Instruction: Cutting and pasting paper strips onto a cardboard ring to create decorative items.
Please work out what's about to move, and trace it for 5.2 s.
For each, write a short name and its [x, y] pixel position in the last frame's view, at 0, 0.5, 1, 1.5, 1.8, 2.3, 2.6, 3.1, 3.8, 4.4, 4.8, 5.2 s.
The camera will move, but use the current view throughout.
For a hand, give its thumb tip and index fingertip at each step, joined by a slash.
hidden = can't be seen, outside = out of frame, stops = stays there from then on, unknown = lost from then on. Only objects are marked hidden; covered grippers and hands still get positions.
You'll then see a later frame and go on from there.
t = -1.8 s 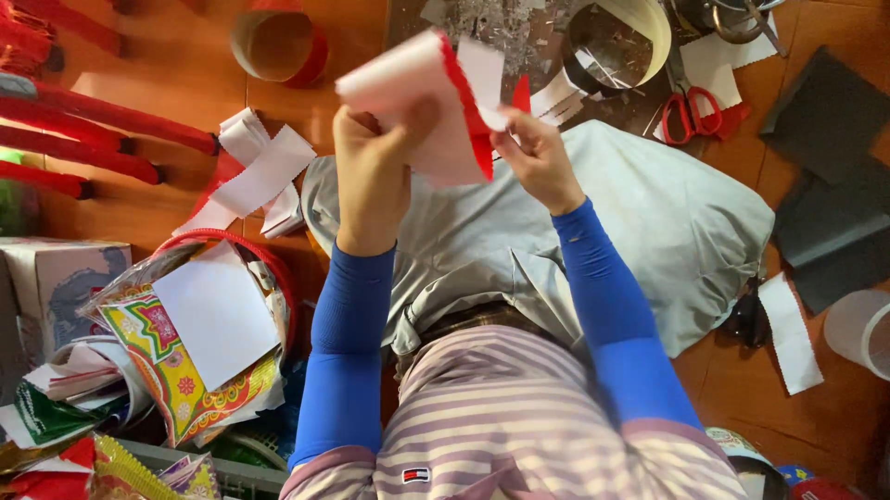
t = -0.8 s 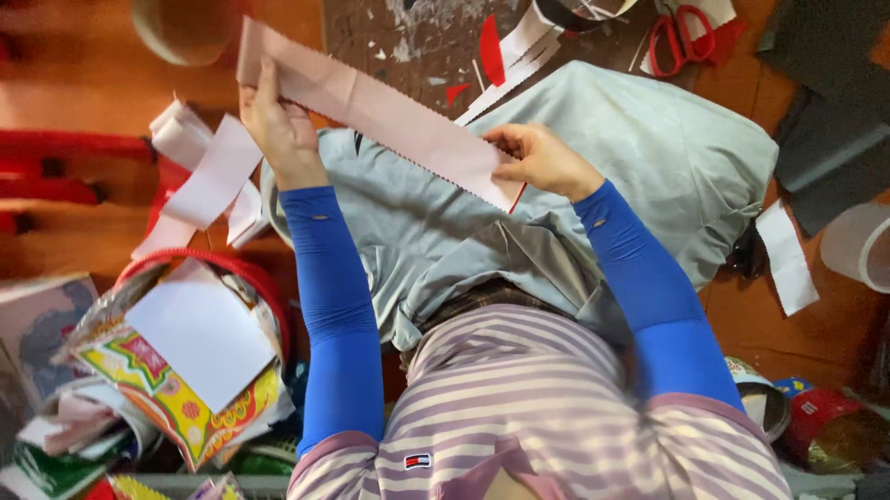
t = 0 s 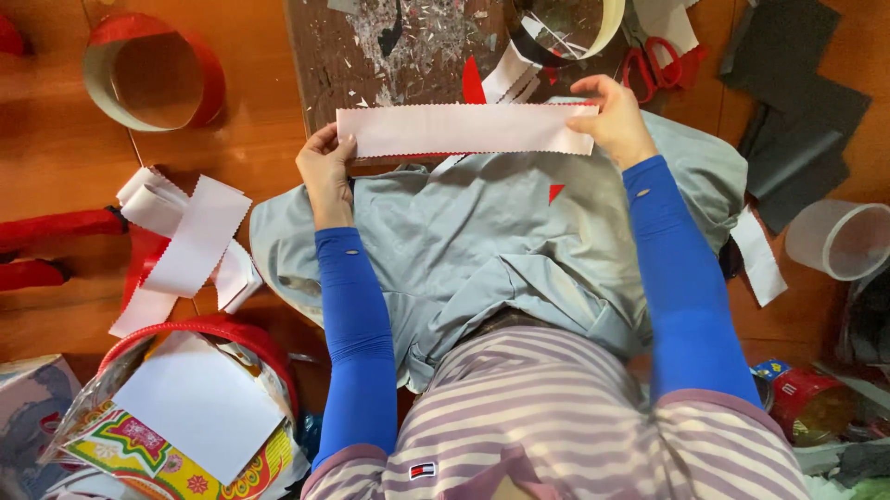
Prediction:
red paper strip with white back: [466, 129] [461, 114] [379, 128] [542, 90] [495, 101] [498, 91] [488, 88] [512, 92] [446, 122] [434, 137] [426, 139] [436, 150]
black and gold cardboard ring: [566, 25] [576, 9] [459, 96] [420, 99] [427, 115] [422, 106] [407, 107] [443, 125] [430, 172] [432, 199] stops
left hand: [350, 134]/[341, 123] [356, 139]/[347, 132] [357, 134]/[349, 127] [378, 133]/[368, 108] [372, 140]/[363, 110] [371, 145]/[359, 108] [374, 145]/[357, 94] [418, 148]/[408, 121] [439, 192]/[430, 164] [431, 199]/[425, 176] [420, 189]/[418, 182] [431, 206]/[430, 195]
right hand: [568, 125]/[572, 88] [575, 71]/[593, 49] [495, 101]/[490, 96] [437, 94]/[435, 89] [485, 73]/[485, 47] [508, 104]/[518, 111] [446, 126]/[456, 125] [482, 123]/[484, 117] [461, 160]/[474, 156] [453, 173]/[464, 164] [445, 183]/[457, 172] [447, 190]/[442, 184]

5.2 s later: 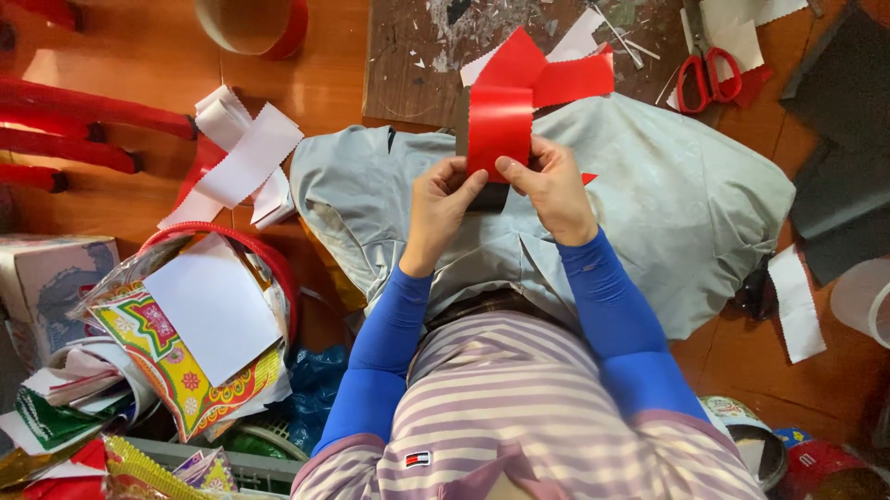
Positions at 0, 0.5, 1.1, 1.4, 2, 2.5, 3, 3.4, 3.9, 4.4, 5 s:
red paper strip with white back: [501, 118] [510, 121] [475, 99] [454, 91] [476, 79] [479, 81] [520, 62] [525, 95] [534, 89] [541, 100] [547, 111]
black and gold cardboard ring: [480, 160] [500, 182] [485, 156] [465, 130] [497, 131] [502, 135] [528, 150] [508, 137] [505, 117] [516, 116] [531, 123]
small cream stapler: hidden hidden hidden [789, 217] [768, 188] [833, 210] [745, 166] [569, 181] [551, 185] [546, 179] [557, 183]
left hand: [482, 174]/[484, 164] [491, 179]/[491, 176] [452, 154]/[448, 155] [419, 143]/[413, 148] [450, 132]/[446, 131] [459, 135]/[460, 133] [507, 130]/[503, 133] [509, 156]/[506, 158] [515, 160]/[510, 158] [521, 164]/[520, 155] [537, 167]/[542, 146]
right hand: [501, 161]/[498, 155] [510, 166]/[502, 153] [652, 121]/[654, 103] [838, 223]/[839, 223] [769, 196]/[786, 179] [838, 195]/[847, 213] [783, 167]/[745, 139] [567, 200]/[562, 158] [547, 199]/[543, 156] [545, 179]/[540, 142] [542, 175]/[539, 146]

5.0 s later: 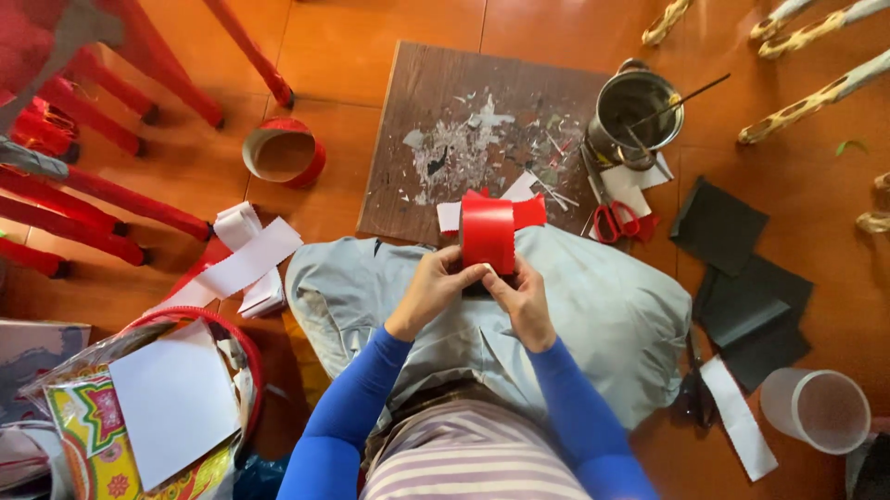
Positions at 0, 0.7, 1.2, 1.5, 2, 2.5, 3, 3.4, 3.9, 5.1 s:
red paper strip with white back: [488, 232] [453, 198] [489, 205] [499, 213] [507, 225] [498, 227] [492, 220] [517, 227] [506, 224] [516, 228]
black and gold cardboard ring: [478, 239] [451, 220] [479, 213] [475, 211] [474, 226] [472, 230] [476, 220] [493, 223] stops
small cream stapler: [498, 279] [578, 330] [636, 366] [672, 389] stops
left hand: [483, 268]/[487, 257] [447, 209]/[450, 186] [488, 236]/[491, 213] [493, 256]/[496, 230] [498, 276]/[499, 254] [459, 237]/[480, 235] [476, 250]/[480, 235] [489, 274]/[493, 258] [491, 238]/[493, 231] [492, 247]/[495, 237]
right hand: [487, 272]/[485, 255] [702, 320]/[715, 322] [611, 258]/[610, 246] [524, 244]/[502, 225] [510, 243]/[505, 233] [500, 256]/[496, 245] [484, 279]/[481, 263] [515, 247]/[511, 233] [499, 264]/[495, 249] [499, 267]/[521, 226]

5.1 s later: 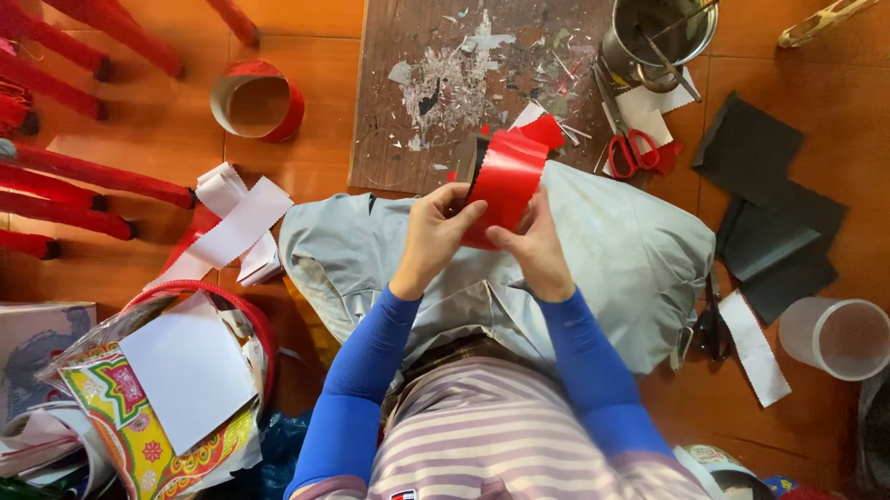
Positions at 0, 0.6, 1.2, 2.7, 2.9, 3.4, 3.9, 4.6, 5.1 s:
red paper strip with white back: [506, 181] [520, 192] [500, 187] [511, 194] [514, 196] [526, 184] [538, 183] stops
black and gold cardboard ring: [477, 174] [483, 195] [467, 186] [479, 194] [480, 193] [482, 182] [486, 175] [480, 176] [480, 179]
left hand: [481, 204]/[484, 192] [480, 233]/[485, 218] [475, 224]/[476, 208] [484, 228]/[484, 205] [484, 236]/[485, 214] [483, 233]/[485, 208] [486, 236]/[485, 218] [485, 243]/[485, 229] [484, 229]/[485, 220]
right hand: [489, 226]/[511, 178] [552, 141]/[542, 138] [499, 214]/[506, 179] [492, 223]/[492, 210] [496, 215]/[499, 199] [494, 228]/[494, 215] [501, 226]/[507, 212] [516, 215]/[525, 197] [515, 214]/[528, 192]

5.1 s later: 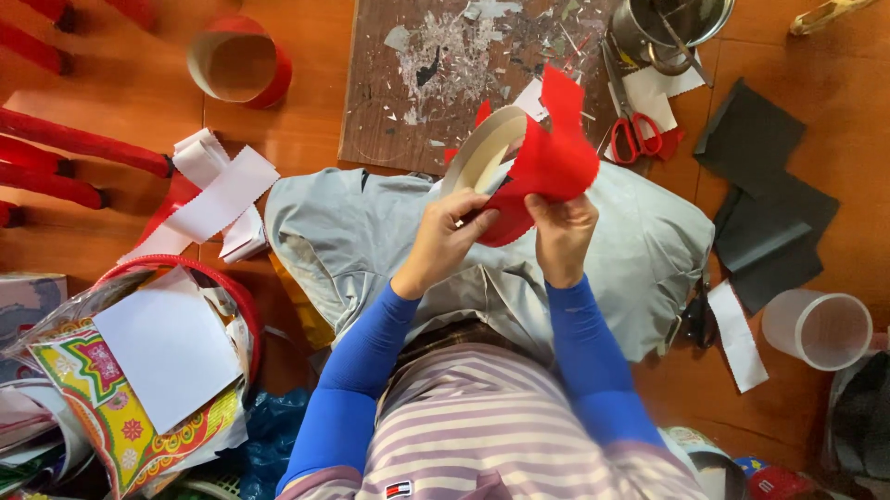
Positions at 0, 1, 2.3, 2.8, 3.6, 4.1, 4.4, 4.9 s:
red paper strip with white back: [551, 164] [530, 160] [443, 130] [441, 141] [486, 159] [661, 175] [742, 242] [629, 115]
black and gold cardboard ring: [489, 160] [491, 152] [433, 130] [432, 124] [469, 133] [660, 136] [789, 195] [625, 102]
red-handled scissors: [630, 122] hidden [640, 105] [540, 252] [550, 253] [706, 293] [758, 334] [700, 293]
short red and white paper offcut: hidden hidden hidden hidden hidden hidden [866, 267] outside
left hand: [492, 214]/[493, 204] [493, 190]/[498, 187] [422, 138]/[426, 140] [426, 143]/[426, 142] [471, 162]/[475, 157] [639, 175]/[639, 163] [765, 236]/[765, 219] [606, 112]/[603, 112]
right hand: [525, 199]/[539, 176] [511, 192]/[516, 175] [634, 119]/[653, 85] [560, 288]/[543, 255] [532, 265]/[537, 226] [645, 292]/[673, 264] [701, 322]/[732, 311] [677, 305]/[691, 304]

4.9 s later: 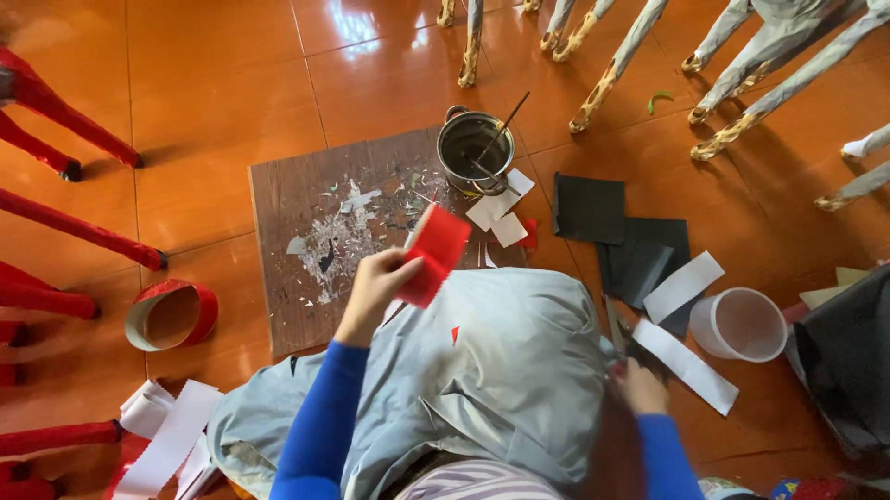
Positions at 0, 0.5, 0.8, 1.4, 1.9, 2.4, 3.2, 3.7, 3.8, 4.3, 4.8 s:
red paper strip with white back: [435, 256] [376, 269] [357, 267] [359, 269] [377, 278] [402, 281] [405, 284] [405, 289] [405, 290] stops
black and gold cardboard ring: [428, 250] [381, 272] [364, 269] [366, 272] [377, 278] [393, 280] [401, 284] [402, 288] [402, 290] [397, 293] [396, 295]
left hand: [418, 260]/[422, 261] [356, 281]/[361, 282] [338, 277]/[342, 276] [340, 280]/[344, 279] [360, 295]/[363, 292] [384, 303]/[391, 300] [393, 305]/[396, 303] [391, 304]/[393, 306] stops
right hand: [616, 371]/[629, 364] [459, 302]/[455, 290] [388, 460]/[374, 442] [384, 484]/[372, 481] [402, 302]/[397, 298] [398, 311]/[397, 297] stops

